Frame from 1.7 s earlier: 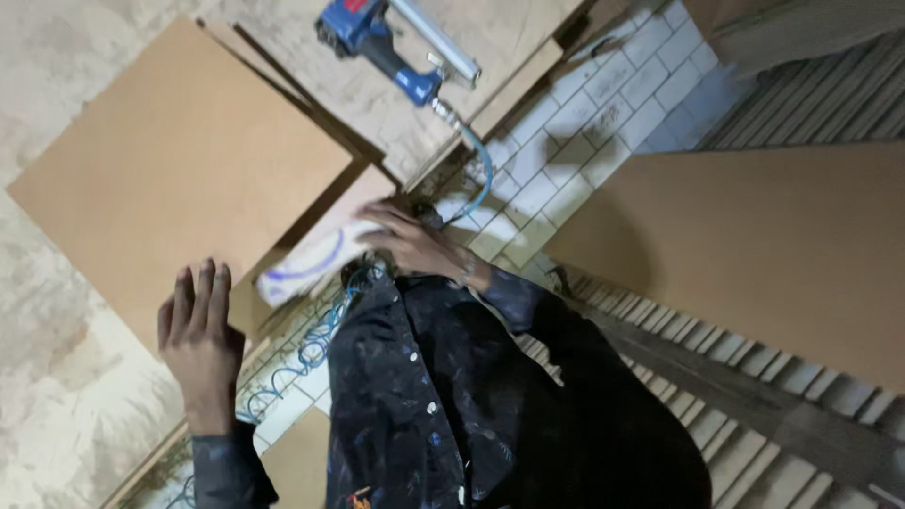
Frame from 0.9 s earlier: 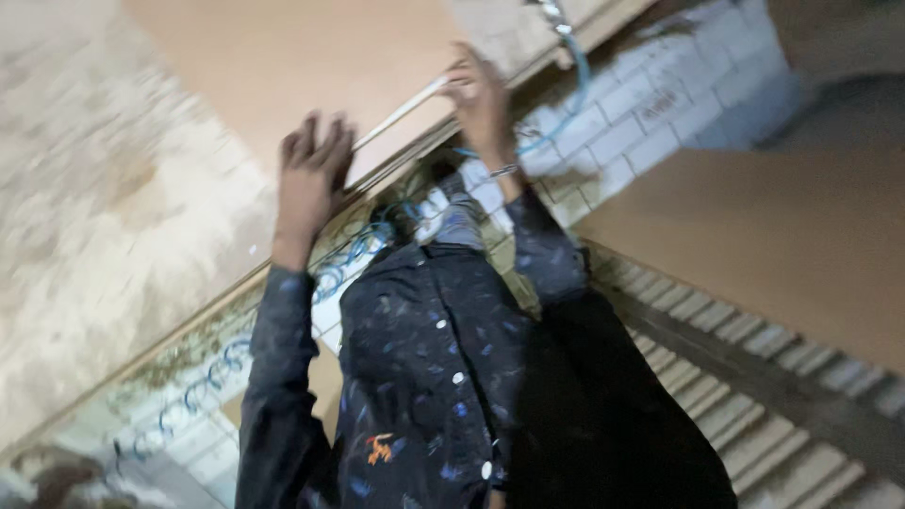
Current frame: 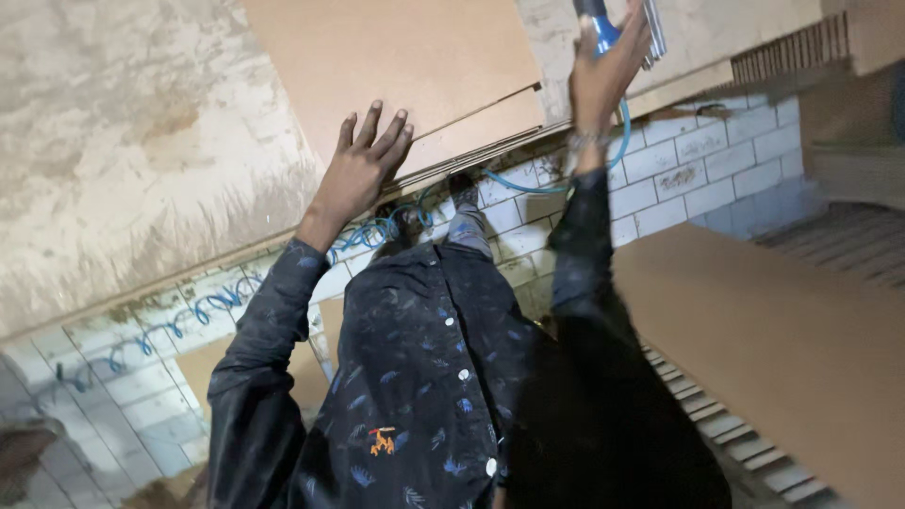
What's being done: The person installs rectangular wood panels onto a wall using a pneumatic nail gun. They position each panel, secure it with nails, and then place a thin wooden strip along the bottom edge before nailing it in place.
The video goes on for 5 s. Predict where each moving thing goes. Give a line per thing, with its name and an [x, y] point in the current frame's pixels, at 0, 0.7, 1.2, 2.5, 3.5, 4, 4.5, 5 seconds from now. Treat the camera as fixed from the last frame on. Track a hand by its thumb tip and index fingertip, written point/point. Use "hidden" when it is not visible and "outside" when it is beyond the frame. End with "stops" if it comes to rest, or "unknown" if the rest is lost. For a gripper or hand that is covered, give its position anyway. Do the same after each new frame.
blue pneumatic nail gun: [611, 25] [528, 89] [503, 107] outside outside outside outside outside
square brown wood panel: [396, 64] [417, 68] [437, 78] [358, 68] [395, 50] [401, 49] [396, 61] [403, 47]
pale wood strip: hidden outside outside outside [446, 146] [460, 138] [460, 139] hidden
left hand: [389, 162]/[408, 125] [413, 175]/[432, 137] [427, 177]/[446, 142] [367, 203]/[312, 151] [400, 171]/[380, 139] [410, 190]/[416, 149] [400, 189]/[415, 154] [407, 174]/[417, 139]
right hand: [586, 9]/outside [562, 91]/[560, 120] [532, 124]/[547, 139] outside [501, 155]/[487, 148] [512, 126]/[516, 124] [508, 125]/[506, 126] [539, 13]/outside

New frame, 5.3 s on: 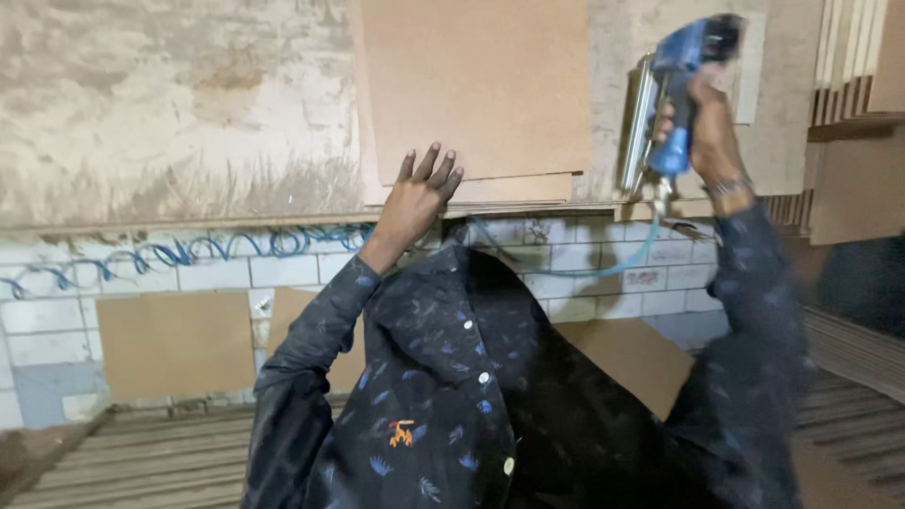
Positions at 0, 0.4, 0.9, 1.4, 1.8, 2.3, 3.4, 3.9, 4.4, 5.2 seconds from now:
blue pneumatic nail gun: [679, 102] [558, 178] [552, 178] [625, 96] [627, 111] [627, 111] [627, 111] [627, 111] [681, 118] [541, 160]
square brown wood panel: [477, 82] [488, 106] [487, 91] [433, 94] [403, 92] [447, 93] [465, 112] [460, 85] [476, 73] [482, 87]
pale wood strip: [751, 73] [751, 73] [751, 73] [751, 73] [749, 51] [469, 188] hidden hidden hidden hidden
left hand: [439, 196]/[458, 169] [447, 206]/[472, 177] [441, 183]/[434, 117] [479, 238]/[474, 178] [356, 220]/[366, 179] [390, 172]/[406, 141] [417, 197]/[443, 169] [421, 187]/[445, 161] [434, 180]/[456, 153] [436, 185]/[467, 160]
right hand: [684, 83]/[658, 88] [579, 184]/[583, 213] [563, 162]/[574, 205] [598, 98]/[628, 105] [710, 79]/[739, 54] [497, 208]/[482, 193] [540, 175]/[563, 164] [619, 117]/[676, 103] [735, 86]/[669, 105] [558, 150]/[567, 190]

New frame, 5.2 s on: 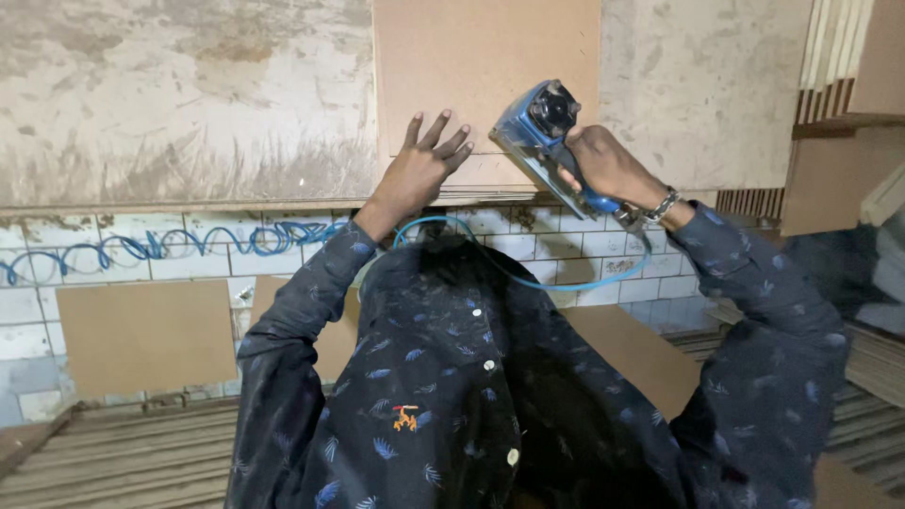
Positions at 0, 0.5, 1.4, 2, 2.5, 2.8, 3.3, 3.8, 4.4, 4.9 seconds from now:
blue pneumatic nail gun: [552, 146] [632, 86] hidden hidden hidden [642, 97] stops
square brown wood panel: [485, 71] [488, 36] hidden hidden hidden hidden [477, 85] stops
bundle of pale wood strips: hidden hidden hidden [902, 61] [864, 119] [832, 187] [760, 154] [752, 29] [779, 43] [779, 43]
square tan wood panel: hidden hidden [848, 183] [848, 183] [848, 183] [848, 183] [848, 183] [848, 183] [848, 183] [874, 239]
left hand: [436, 170]/[467, 144] [429, 152]/[427, 113] [746, 228]/[746, 227] [858, 69]/[845, 73] [842, 106]/[824, 96] [805, 178]/[776, 168] [719, 151]/[691, 131] [699, 19]/[696, 1] [681, 242]/[681, 243] [747, 230]/[731, 230]
right hand: [565, 136]/[572, 177] [598, 82]/[631, 88] [789, 233]/[763, 215] [845, 126]/[818, 116] [778, 183]/[767, 171] [744, 250]/[736, 230] [702, 210]/[682, 198] [657, 102]/[647, 71] [820, 215]/[807, 208] [828, 267]/[823, 263]

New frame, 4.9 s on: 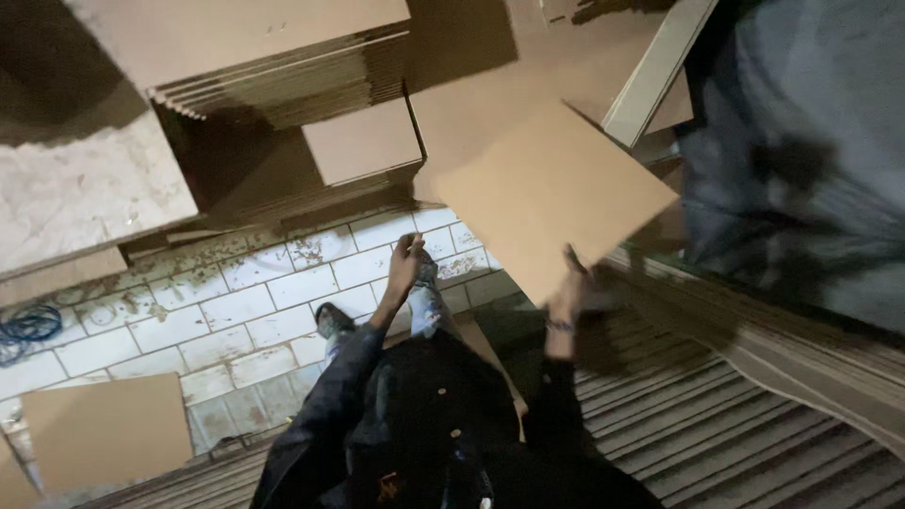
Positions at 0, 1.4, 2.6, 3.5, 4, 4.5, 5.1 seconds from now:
square tan wood panel: [554, 198] outside outside stops
left hand: [426, 224]/[428, 226] outside outside outside outside outside outside
right hand: [561, 238]/[568, 231] outside outside outside outside outside outside

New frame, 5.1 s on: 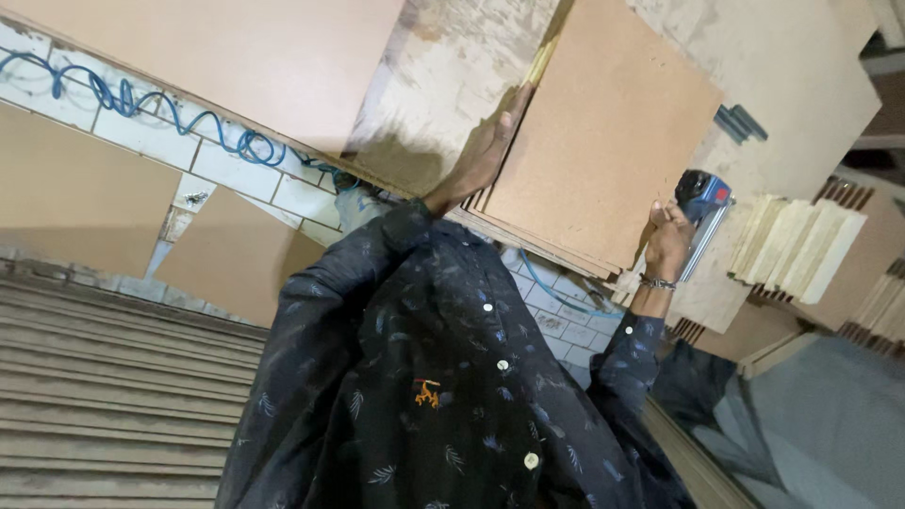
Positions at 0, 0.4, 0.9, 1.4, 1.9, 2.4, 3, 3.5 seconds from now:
square brown wood panel: [605, 134] [591, 160] [575, 165] [575, 167] [575, 165] [568, 160] [561, 163] [561, 166]
stack of brown wood panels: [544, 249] [549, 254] [550, 254] [559, 255] [565, 256] [559, 252] [549, 253] [550, 254]
left hand: [511, 117]/[527, 82] [497, 111]/[517, 84] [484, 102]/[509, 67] [491, 102]/[511, 57] [492, 95]/[511, 60] [491, 96]/[508, 56] [503, 109]/[506, 53] [496, 98]/[505, 58]
right hand: [656, 194]/[655, 194] [639, 207]/[638, 202] [627, 203]/[628, 194] [632, 189]/[635, 169] [642, 158]/[637, 146] [635, 158]/[630, 149] [625, 172]/[644, 150] [627, 165]/[644, 148]

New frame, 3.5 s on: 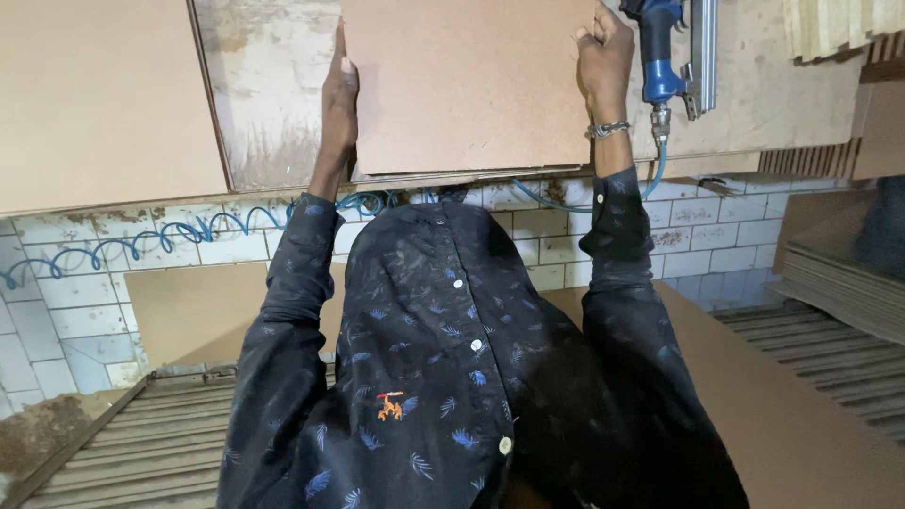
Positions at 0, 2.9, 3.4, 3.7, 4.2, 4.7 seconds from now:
square brown wood panel: [470, 73] [458, 59] [446, 53] [439, 44] [413, 64] [390, 64]
stack of brown wood panels: [470, 174] [506, 171] stops
left hand: [350, 52]/[345, 9] [465, 160]/[489, 117] [458, 156]/[486, 112] [446, 166]/[465, 124] [300, 97]/[301, 93] [286, 61]/[275, 90]

